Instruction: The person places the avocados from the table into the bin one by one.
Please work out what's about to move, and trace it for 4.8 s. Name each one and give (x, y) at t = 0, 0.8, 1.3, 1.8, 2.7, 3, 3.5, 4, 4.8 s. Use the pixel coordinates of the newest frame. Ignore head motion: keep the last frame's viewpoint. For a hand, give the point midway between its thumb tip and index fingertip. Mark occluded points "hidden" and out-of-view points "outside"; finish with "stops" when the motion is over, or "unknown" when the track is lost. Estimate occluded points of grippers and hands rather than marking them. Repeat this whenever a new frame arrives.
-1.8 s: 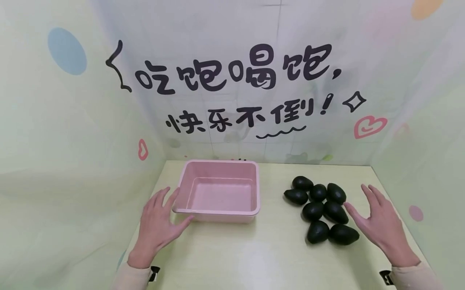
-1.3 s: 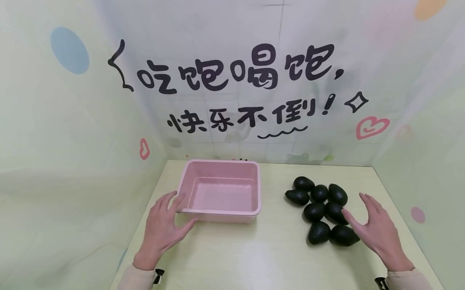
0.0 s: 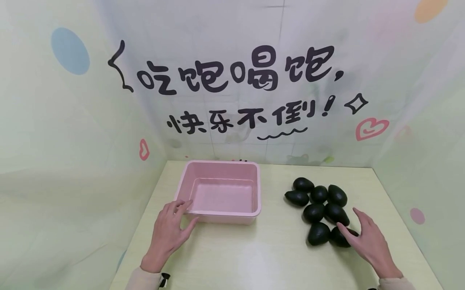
dark green avocado: (344, 237) (344, 237) (344, 237) (344, 237) (344, 238) (344, 239) (346, 237) (347, 232) (346, 223)
right hand: (340, 215) (338, 224) (337, 229) (336, 231) (334, 234) (334, 234) (336, 232) (336, 228) (335, 219)

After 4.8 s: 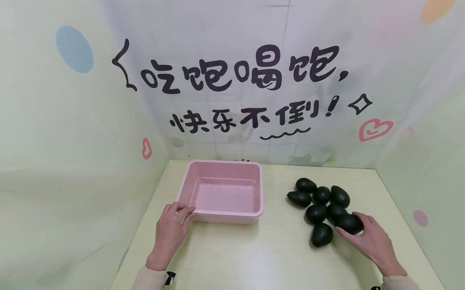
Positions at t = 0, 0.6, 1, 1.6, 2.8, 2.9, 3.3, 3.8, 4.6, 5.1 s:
dark green avocado: (349, 224) (346, 218) (342, 213) (340, 210) (325, 198) (325, 198) (322, 197) (319, 196) (312, 192) (306, 190)
right hand: (339, 220) (334, 214) (331, 211) (327, 207) (314, 196) (313, 195) (311, 195) (307, 194) (300, 190) (294, 188)

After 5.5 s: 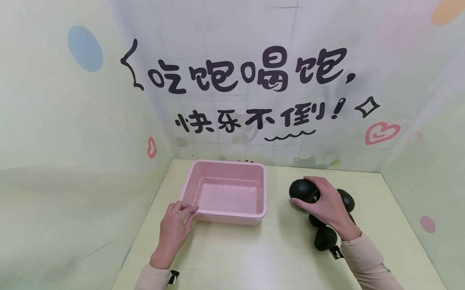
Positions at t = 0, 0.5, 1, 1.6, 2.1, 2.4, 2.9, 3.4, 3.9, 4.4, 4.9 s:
dark green avocado: (304, 190) (296, 190) (287, 189) (277, 190) (272, 191) (271, 191) (268, 191) (261, 191) (256, 191) (254, 190) (252, 189)
right hand: (293, 189) (285, 188) (276, 187) (267, 189) (262, 190) (260, 190) (255, 190) (251, 189) (246, 190) (243, 187) (241, 188)

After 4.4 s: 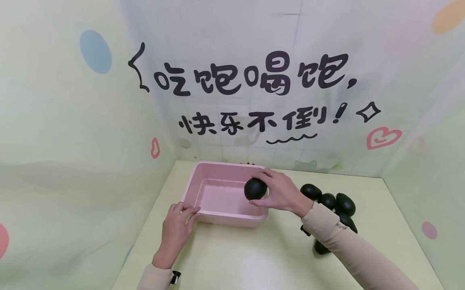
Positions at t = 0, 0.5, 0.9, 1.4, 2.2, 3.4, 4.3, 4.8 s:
dark green avocado: (256, 189) (253, 189) (248, 204) (209, 188) stops
right hand: (244, 188) (242, 189) (243, 188) (246, 186) (252, 187) (268, 188) (280, 192) (286, 193)

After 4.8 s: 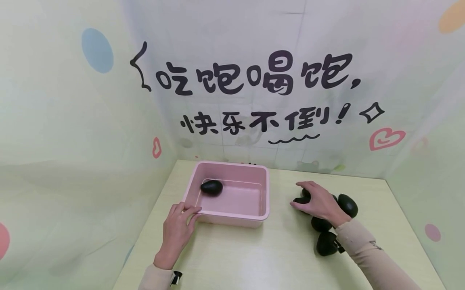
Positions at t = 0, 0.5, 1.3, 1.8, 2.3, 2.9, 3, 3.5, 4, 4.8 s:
right hand: (288, 193) (292, 194) (296, 198) stops

